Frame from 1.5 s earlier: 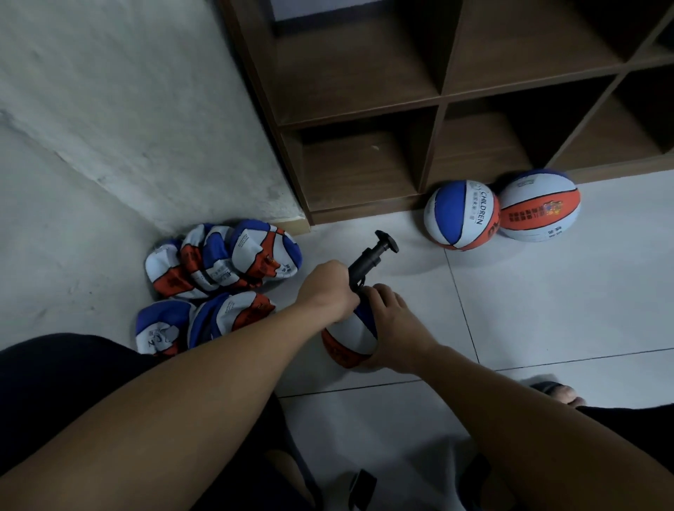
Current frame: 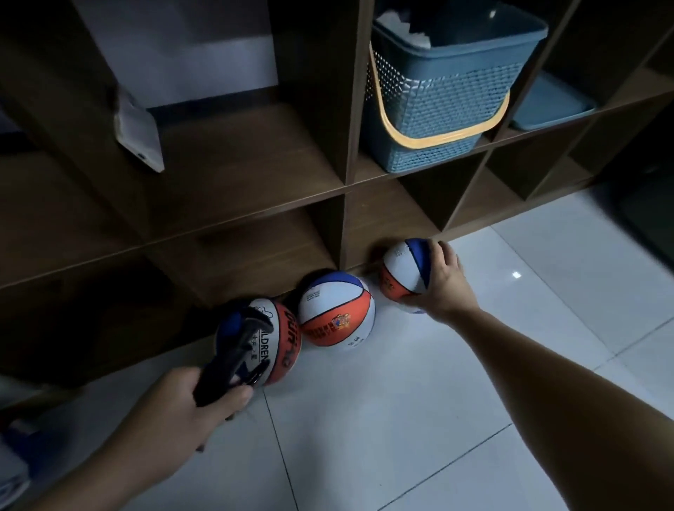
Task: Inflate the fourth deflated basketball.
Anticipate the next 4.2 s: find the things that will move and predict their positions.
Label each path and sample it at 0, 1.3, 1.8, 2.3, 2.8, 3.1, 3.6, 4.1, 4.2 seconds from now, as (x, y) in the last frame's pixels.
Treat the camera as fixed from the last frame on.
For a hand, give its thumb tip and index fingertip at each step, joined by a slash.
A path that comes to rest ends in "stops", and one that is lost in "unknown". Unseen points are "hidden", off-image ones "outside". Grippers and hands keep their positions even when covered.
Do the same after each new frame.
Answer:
black hand pump: (223, 369) outside outside outside outside outside outside outside outside
red, white and blue basketball: (414, 274) hidden hidden hidden (250, 432) stops
left hand: (250, 392)/(235, 407) outside outside outside outside outside outside outside outside
right hand: (392, 301)/(425, 242) outside outside outside outside outside outside outside outside

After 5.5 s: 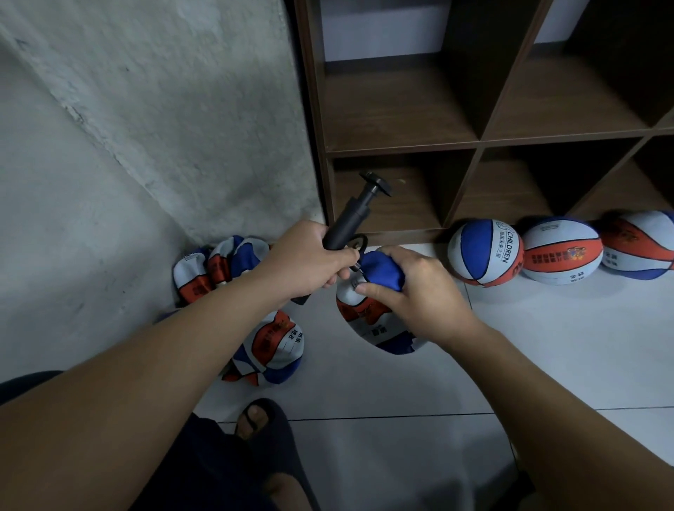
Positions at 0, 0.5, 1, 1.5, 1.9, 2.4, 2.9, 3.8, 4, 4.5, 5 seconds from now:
black hand pump: (340, 232) (348, 229) (344, 228) (336, 226) (342, 230) (349, 250) (355, 245) (353, 293) (358, 300) (365, 309) (364, 307)
red, white and blue basketball: (379, 303) (388, 326) (380, 319) (382, 295) (396, 309) (398, 317) (395, 313) (398, 363) (396, 349) (385, 349) (385, 349)
left hand: (353, 251)/(348, 257) (360, 252)/(353, 253) (359, 252)/(351, 254) (357, 247)/(352, 251) (357, 257)/(356, 239) (360, 273)/(344, 274) (363, 268)/(338, 274) (360, 313)/(337, 314) (360, 318)/(346, 319) (369, 325)/(357, 325) (359, 323)/(342, 325)
right hand: (358, 285)/(371, 262) (366, 276)/(380, 288) (372, 269)/(369, 273) (367, 270)/(372, 254) (378, 272)/(380, 269) (373, 277)/(374, 279) (371, 274)/(381, 284) (400, 342)/(395, 325) (412, 323)/(401, 318) (388, 284)/(396, 305) (439, 287)/(436, 303)

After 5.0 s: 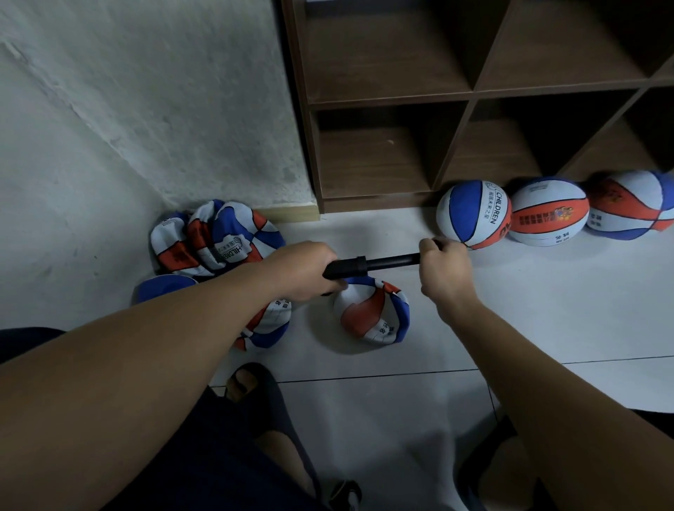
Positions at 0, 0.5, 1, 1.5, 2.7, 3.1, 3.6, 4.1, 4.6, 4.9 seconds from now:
left hand: (345, 284)/(328, 286) (360, 281)/(342, 283) (340, 277)/(320, 281) (360, 276)/(341, 279) (349, 276)/(329, 279) (347, 277)/(327, 280) (361, 278)/(345, 278) (353, 276)/(334, 280) (363, 284)/(344, 284) (345, 275)/(328, 276)
right hand: (427, 246)/(423, 263) (388, 242)/(386, 263) (414, 250)/(412, 268) (390, 250)/(385, 268) (404, 247)/(403, 261) (419, 248)/(414, 265) (389, 239)/(382, 264) (430, 249)/(427, 261) (393, 259)/(388, 277) (431, 243)/(432, 259)

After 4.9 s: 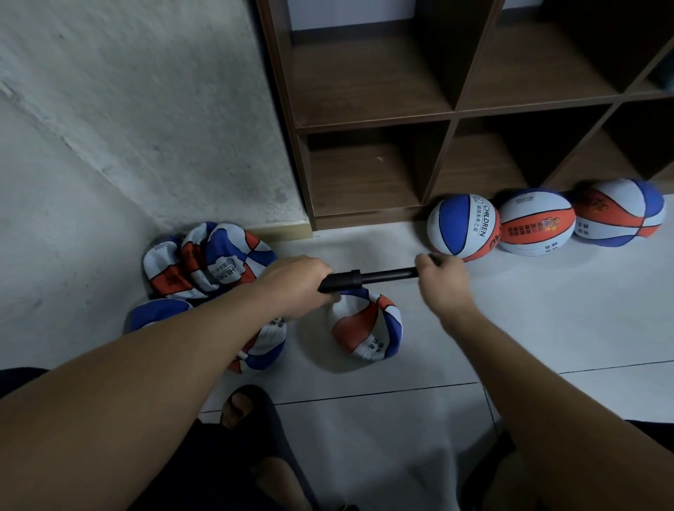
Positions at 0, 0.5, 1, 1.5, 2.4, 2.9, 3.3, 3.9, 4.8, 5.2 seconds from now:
left hand: (337, 295)/(320, 297) (348, 292)/(333, 295) (348, 288)/(328, 293) (342, 287)/(327, 295) (337, 290)/(319, 293) (350, 293)/(332, 293) (336, 292)/(318, 295) (349, 294)/(334, 295) (350, 294)/(334, 296) (335, 286)/(315, 290)
right hand: (421, 260)/(422, 276) (398, 271)/(391, 288) (395, 251)/(397, 272) (405, 260)/(402, 277) (414, 261)/(410, 279) (380, 259)/(377, 278) (425, 259)/(425, 275) (380, 263)/(379, 284) (385, 268)/(384, 287) (417, 260)/(417, 276)

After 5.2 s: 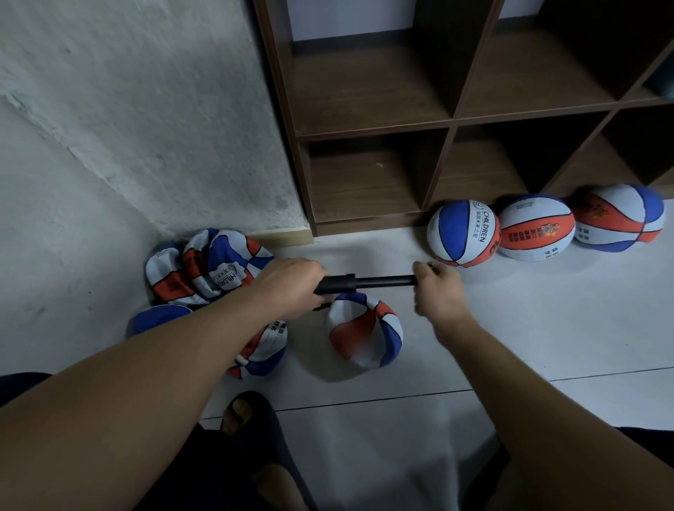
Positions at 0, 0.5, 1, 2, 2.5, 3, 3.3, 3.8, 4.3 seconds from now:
left hand: (335, 292)/(315, 297) (350, 298)/(330, 299) (349, 290)/(326, 293) (353, 296)/(332, 297) (341, 286)/(323, 292) (358, 289)/(338, 290) (334, 283)/(313, 287) (346, 292)/(334, 294) (320, 287)/(308, 291)
right hand: (416, 267)/(417, 282) (390, 269)/(386, 287) (396, 253)/(396, 269) (386, 262)/(384, 282) (410, 255)/(408, 273) (385, 253)/(384, 276) (433, 247)/(434, 267) (383, 259)/(380, 285) (423, 260)/(425, 279)

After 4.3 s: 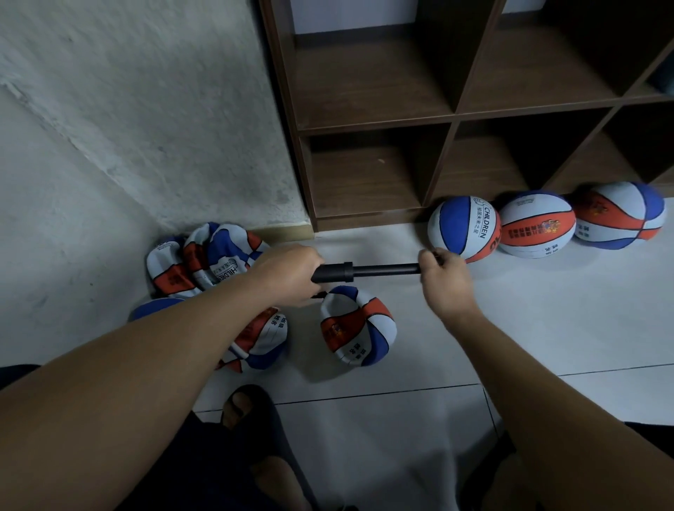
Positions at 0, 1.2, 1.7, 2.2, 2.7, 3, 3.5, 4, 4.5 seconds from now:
left hand: (320, 280)/(309, 284) (334, 286)/(313, 288) (344, 289)/(333, 292) (331, 283)/(313, 284) (334, 285)/(324, 290) (337, 285)/(324, 286) (330, 286)/(317, 288) (341, 286)/(325, 287) (341, 284)/(323, 289)
right hand: (424, 255)/(426, 273) (427, 256)/(426, 272) (386, 263)/(382, 280) (435, 254)/(435, 271) (383, 263)/(380, 283) (389, 258)/(387, 279) (398, 266)/(396, 287) (385, 256)/(384, 278) (403, 260)/(402, 275)

